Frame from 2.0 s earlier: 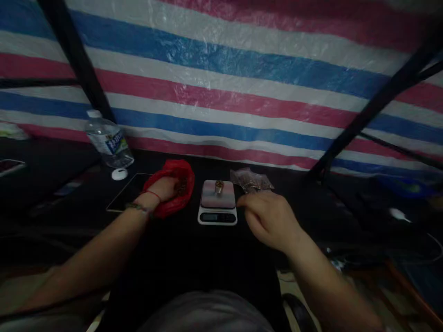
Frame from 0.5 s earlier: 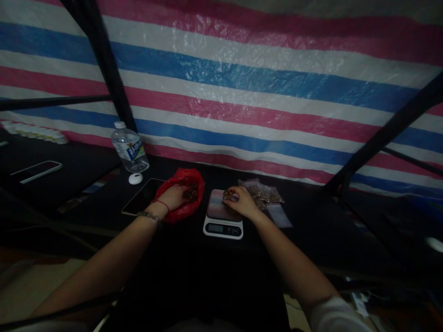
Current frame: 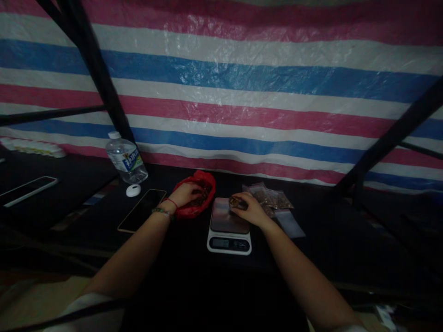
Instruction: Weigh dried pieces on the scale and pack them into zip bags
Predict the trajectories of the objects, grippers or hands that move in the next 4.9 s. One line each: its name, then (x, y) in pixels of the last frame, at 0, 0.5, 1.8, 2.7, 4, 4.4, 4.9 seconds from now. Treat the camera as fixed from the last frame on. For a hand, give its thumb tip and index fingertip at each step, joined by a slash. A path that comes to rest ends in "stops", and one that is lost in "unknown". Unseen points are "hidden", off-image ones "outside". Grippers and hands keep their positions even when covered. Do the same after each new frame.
left hand: (202, 195)/(205, 193) (200, 197)/(202, 196) (231, 202)/(238, 197) (215, 184)/(219, 183) (209, 211)/(212, 212) (207, 194)/(209, 192) (190, 190)/(191, 188)
right hand: (234, 209)/(232, 198) (231, 208)/(227, 195) (231, 209)/(231, 198) (235, 207)/(234, 196) (230, 218)/(228, 200) (232, 214)/(231, 195) (241, 200)/(240, 188)

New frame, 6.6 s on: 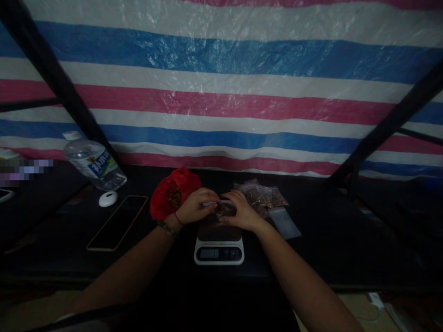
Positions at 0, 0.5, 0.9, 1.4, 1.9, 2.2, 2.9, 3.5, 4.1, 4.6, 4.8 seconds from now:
handful of brown dried pieces: hidden hidden hidden hidden hidden hidden (171, 187) (191, 198) (214, 211) (210, 217) (210, 217)
left hand: (217, 205)/(221, 203) (215, 200)/(223, 198) (175, 190)/(176, 194) (191, 194)/(195, 189) unknown
right hand: (221, 222)/(221, 197) (219, 224)/(218, 199) (227, 209)/(224, 195) (229, 205)/(224, 195) (220, 220)/(218, 200) (221, 217)/(219, 205) (225, 218)/(223, 197) stops

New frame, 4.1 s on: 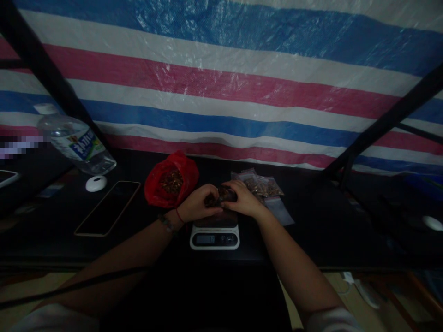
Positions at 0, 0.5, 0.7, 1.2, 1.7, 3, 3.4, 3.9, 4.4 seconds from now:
small clear zip bag: (280, 212) (280, 212) (280, 212) (280, 212) (272, 204) (210, 183) (219, 155) (208, 171) (211, 176)
left hand: (221, 210)/(216, 199) (200, 185)/(211, 184) (201, 180)/(215, 179) (188, 168)/(203, 170) (200, 177)/(206, 182) (203, 183)/(206, 183) (210, 165)/(211, 167) (214, 176)/(215, 177) (214, 181)/(215, 183)
right hand: (224, 204)/(221, 187) (223, 206)/(221, 184) (223, 206)/(221, 183) (226, 200)/(225, 180) (268, 209)/(274, 210) (215, 179)/(212, 179) (233, 167)/(229, 165) (217, 179)/(214, 175) (218, 180)/(214, 181)

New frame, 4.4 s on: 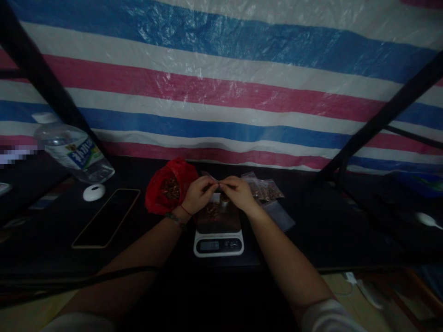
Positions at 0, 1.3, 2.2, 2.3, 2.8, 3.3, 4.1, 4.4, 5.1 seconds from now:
small clear cup: (224, 201) hidden (230, 184) (231, 182) (225, 185) (221, 184) (226, 181) (225, 181) (223, 182)
small clear zip bag: (213, 181) (213, 191) (207, 183) (208, 184) (212, 187) (210, 188) (192, 173) stops
left hand: (216, 186)/(217, 188) (218, 197)/(223, 179) (215, 188)/(210, 175) (217, 191)/(212, 178) (222, 198)/(218, 182) (222, 196)/(217, 181) (200, 174)/(196, 169) stops
right hand: (220, 185)/(216, 186) (217, 193)/(214, 186) (225, 192)/(225, 177) (225, 191)/(227, 175) (223, 192)/(223, 181) (222, 190)/(222, 172) (225, 185)/(223, 176) (215, 197)/(212, 188) (211, 212)/(205, 209)

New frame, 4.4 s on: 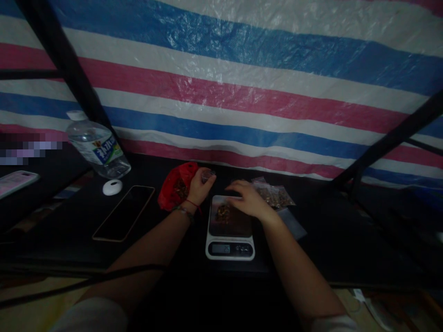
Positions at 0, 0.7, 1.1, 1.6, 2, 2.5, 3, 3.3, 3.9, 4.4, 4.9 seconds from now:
small clear zip bag: (206, 175) (207, 177) (210, 178) (220, 188) (221, 190) (217, 183) (217, 183) (218, 184) (222, 188) (222, 190) (217, 183)
handful of brown dried pieces: (224, 213) (224, 211) (224, 209) (229, 190) hidden hidden hidden hidden (222, 188) (222, 190) hidden
left hand: (215, 176)/(211, 172) (215, 176)/(212, 173) (218, 181)/(215, 174) (227, 195)/(226, 182) (229, 198)/(230, 187) (225, 188)/(222, 178) (226, 189)/(223, 178) (226, 190)/(223, 179) (227, 197)/(228, 182) (229, 197)/(230, 183) (226, 188)/(223, 175)
right hand: (228, 199)/(225, 190) (223, 214)/(217, 211) (223, 211)/(217, 211) (230, 190)/(224, 188) (226, 190)/(222, 189) (238, 219)/(233, 210) (228, 212)/(224, 209) (228, 211)/(224, 210) (234, 195)/(229, 192) (229, 187)/(222, 187) (229, 220)/(226, 214)

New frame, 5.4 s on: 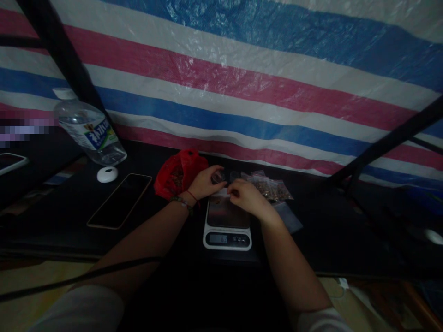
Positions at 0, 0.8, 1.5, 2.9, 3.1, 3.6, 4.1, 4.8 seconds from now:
small clear zip bag: (218, 176) (213, 171) (215, 173) (226, 184) (228, 183) (235, 177) (231, 179) (231, 184)
left hand: (226, 184)/(225, 170) (221, 175)/(219, 163) (222, 177)/(220, 165) (232, 192)/(236, 173) (233, 191)/(233, 168) (233, 190)/(234, 176) (235, 188)/(235, 182) (227, 175)/(227, 177)
right hand: (233, 195)/(227, 196) (219, 203)/(217, 199) (225, 197)/(223, 197) (228, 185)/(225, 184) (226, 189)/(225, 187) (245, 178)/(245, 172) (239, 179)/(238, 178) (239, 179)/(238, 178)

